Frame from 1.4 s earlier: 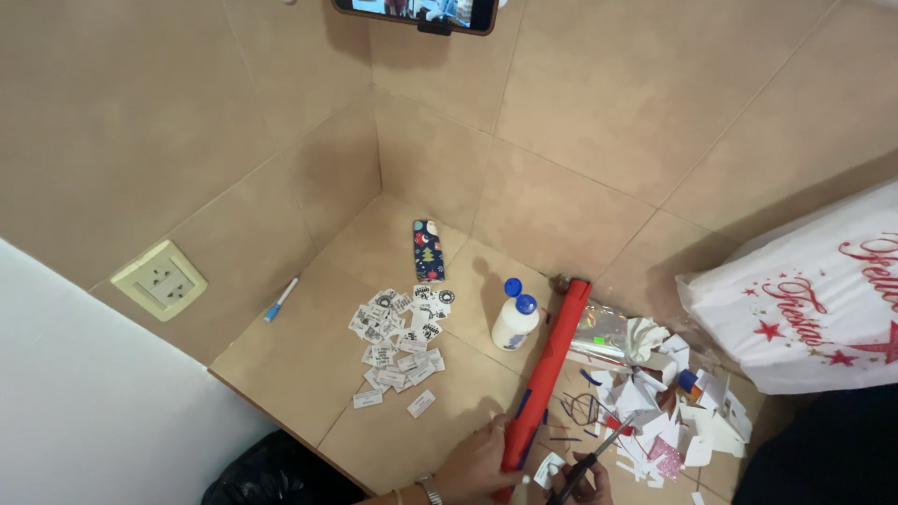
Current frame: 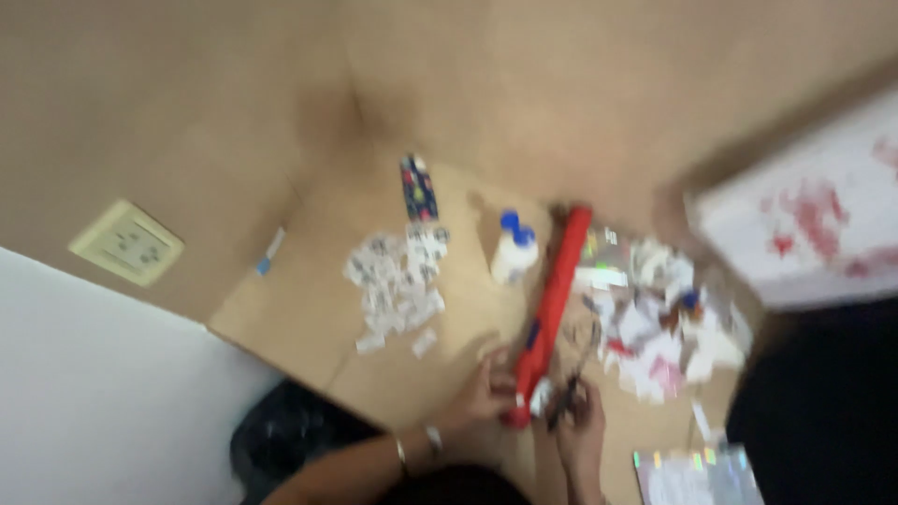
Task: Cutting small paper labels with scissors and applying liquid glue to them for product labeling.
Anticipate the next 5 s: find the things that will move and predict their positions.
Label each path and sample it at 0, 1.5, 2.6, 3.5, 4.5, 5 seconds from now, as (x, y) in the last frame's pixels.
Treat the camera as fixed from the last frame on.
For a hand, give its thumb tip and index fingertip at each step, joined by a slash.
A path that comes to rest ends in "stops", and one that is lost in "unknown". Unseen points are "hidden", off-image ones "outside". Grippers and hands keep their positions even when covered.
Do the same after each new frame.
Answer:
black-handled scissors: (571, 387) (585, 455) (519, 462) stops
small white paper label: (540, 397) (518, 408) (522, 407) (517, 415) (515, 418) (511, 418)
left hand: (521, 404)/(506, 349) (518, 415)/(523, 397) (521, 422)/(525, 390) (516, 431)/(516, 390) (514, 432)/(515, 397) (509, 434)/(512, 397)
right hand: (560, 410)/(572, 380) (575, 472)/(565, 457) (522, 477)/(497, 469) (520, 468)/(502, 458) stops

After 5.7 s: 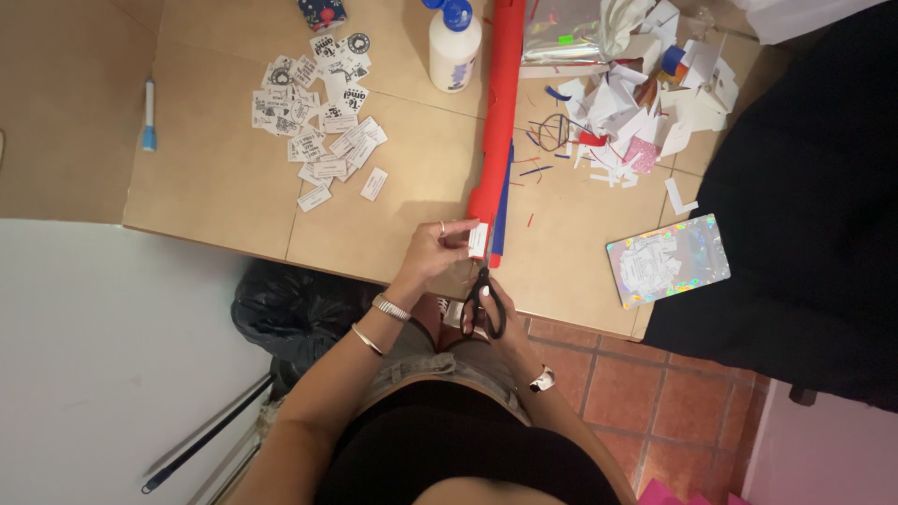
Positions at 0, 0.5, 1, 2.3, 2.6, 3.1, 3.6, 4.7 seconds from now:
black-handled scissors: (484, 272) (484, 273) (488, 271) (491, 268) (494, 271) (514, 261) (508, 247) (494, 234)
red and blue paper roll: (500, 116) (497, 116) (498, 117) (498, 121) (498, 122) (486, 125) (471, 128) (461, 118)
small white paper label: (477, 240) (476, 238) (481, 239) (483, 242) (482, 243) (461, 245) (451, 248) (434, 241)
left hand: (475, 253)/(478, 217) (473, 251)/(475, 215) (481, 253)/(478, 216) (487, 260)/(480, 220) (484, 258)/(478, 219) (464, 258)/(458, 211) (452, 265)/(452, 238) (437, 253)/(438, 221)
right hand: (484, 287)/(468, 283) (475, 291)/(467, 289) (478, 289)/(470, 289) (482, 285)/(473, 284) (487, 284)/(475, 285) (525, 268)/(514, 284) (524, 256)/(523, 270) (513, 242)/(502, 247)

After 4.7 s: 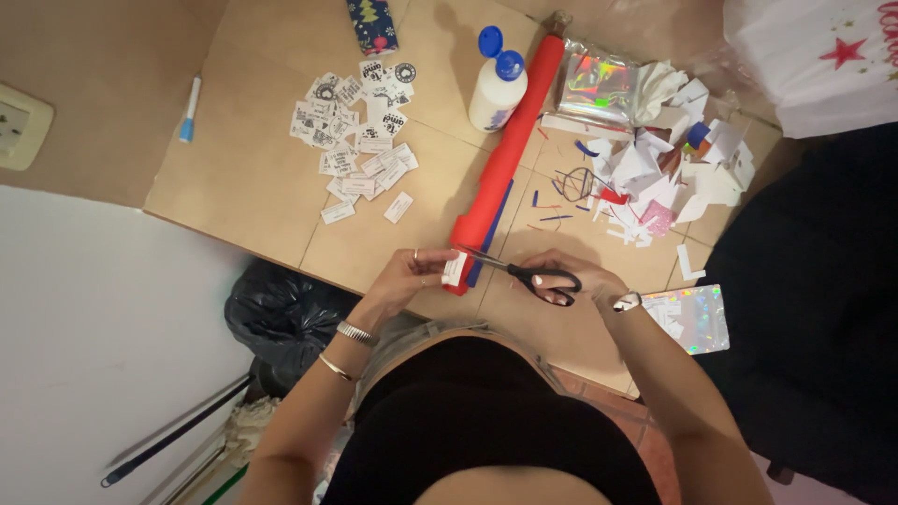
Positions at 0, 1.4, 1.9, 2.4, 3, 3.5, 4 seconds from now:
black-handled scissors: (512, 269) (595, 211) (699, 232) (706, 237) (704, 216) (581, 267) (558, 201)
red and blue paper roll: (508, 157) (548, 174) stops
small white paper label: (453, 268) (513, 251) (552, 271) (548, 284) (544, 251) (481, 223) (489, 212)
small red paper rectangle: hidden (524, 238) (579, 254) (571, 265) (568, 236) hidden hidden
left hand: (455, 281)/(460, 248) (495, 266)/(473, 249) (533, 296)/(531, 286) (526, 311)/(560, 272) (516, 277)/(547, 238) (485, 233)/(484, 207) (491, 211)/(490, 201)
right hand: (531, 280)/(518, 284) (528, 250)/(556, 210) (564, 253)/(619, 220) (570, 255)/(624, 224) (604, 232)/(627, 201) (565, 297)/(590, 277) (584, 180)/(553, 187)

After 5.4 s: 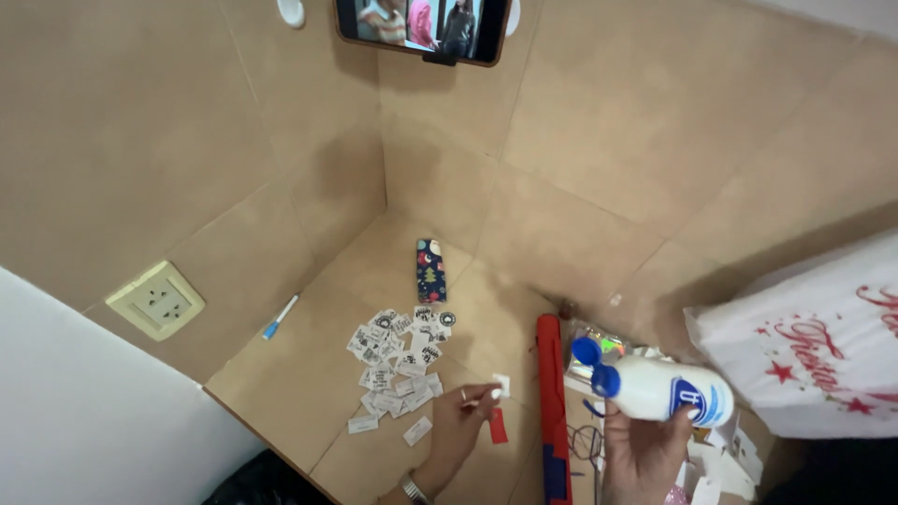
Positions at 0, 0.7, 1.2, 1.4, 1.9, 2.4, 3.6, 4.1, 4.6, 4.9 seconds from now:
small white paper label: (501, 386) (525, 410) (522, 415) (527, 405) (550, 367) (551, 372) (552, 392) (560, 394) (559, 382) (555, 373)
white glue bottle with blue cap: (666, 391) (691, 420) (677, 402) (674, 376) (684, 313) (679, 313) (694, 347) (722, 357) (750, 377) (719, 384)
left hand: (496, 393)/(501, 386) (516, 411)/(518, 402) (516, 409)/(510, 408) (523, 404)/(515, 400) (549, 376)/(517, 291) (538, 391)/(539, 299) (536, 404)/(547, 313) (558, 399)/(537, 305) (551, 383)/(533, 296) (545, 371)/(531, 299)
right hand: (686, 412)/(677, 366) (713, 435)/(707, 378) (699, 416)/(692, 369) (694, 395)/(694, 354) (701, 365)/(710, 309) (700, 378)/(728, 319) (707, 414)/(751, 341) (719, 423)/(773, 352) (746, 444)/(813, 376) (731, 452)/(799, 382)

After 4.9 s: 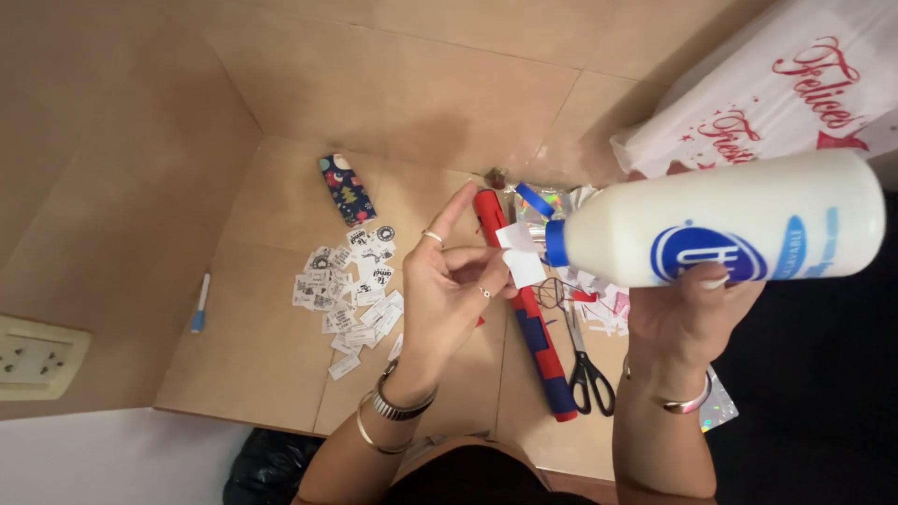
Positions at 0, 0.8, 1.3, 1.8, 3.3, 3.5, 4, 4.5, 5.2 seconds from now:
small white paper label: (521, 255) (500, 224) (504, 222) (507, 222) (395, 251) (393, 245) (390, 239) (398, 212) (418, 209)
white glue bottle with blue cap: (718, 224) (699, 240) (670, 235) (675, 244) (459, 246) (460, 246) (464, 240) (506, 149) (494, 154)
left hand: (511, 258)/(472, 186) (492, 237)/(460, 192) (504, 236)/(496, 226) (502, 236)/(490, 227) (382, 264)/(379, 258) (383, 255)/(382, 249) (379, 251)/(381, 243) (389, 221)/(383, 216) (415, 217)/(411, 210)
right hand: (709, 273)/(751, 180) (680, 275)/(754, 208) (662, 267)/(723, 208) (658, 271)/(729, 225) (476, 231)/(450, 239) (479, 234)/(450, 241) (483, 230)/(457, 235) (531, 159)/(548, 142) (508, 177)/(543, 138)

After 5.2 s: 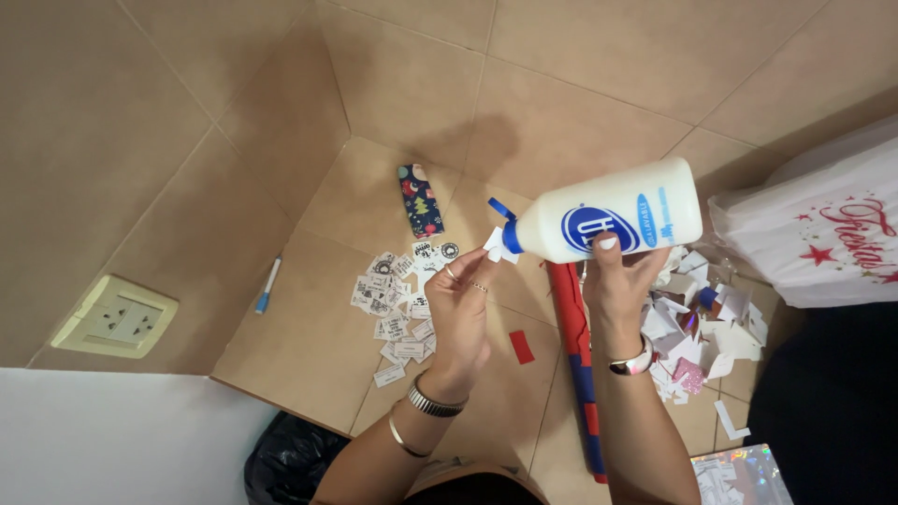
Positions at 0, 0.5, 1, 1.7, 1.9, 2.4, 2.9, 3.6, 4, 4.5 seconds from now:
small white paper label: (501, 245) (502, 250) (472, 265) (466, 309) (468, 311) (474, 314) (479, 313) (474, 314) (474, 316) (465, 303)
small red paper rectangle: (521, 346) (521, 346) (521, 346) (522, 351) (525, 351) (524, 356) (524, 361) (517, 365) (515, 364) (514, 333)
white glue bottle with blue cap: (608, 215) (611, 207) (517, 267) stops
left hand: (498, 253)/(493, 244) (493, 256)/(486, 247) (458, 273)/(459, 267) (458, 313)/(463, 300) (458, 315)/(468, 303) (464, 320)/(471, 306) (468, 320)/(475, 306) (463, 321)/(472, 307) (462, 322)/(470, 308) (452, 311)/(458, 297)
right hand: (606, 233)/(649, 198) (624, 220)/(654, 197) (490, 281)/(485, 277) (520, 359)/(523, 338) (518, 353)/(524, 344) (524, 360)/(535, 336) (522, 367)/(533, 340) (522, 356)/(516, 349) (520, 354)/(510, 350) (533, 323)/(514, 322)

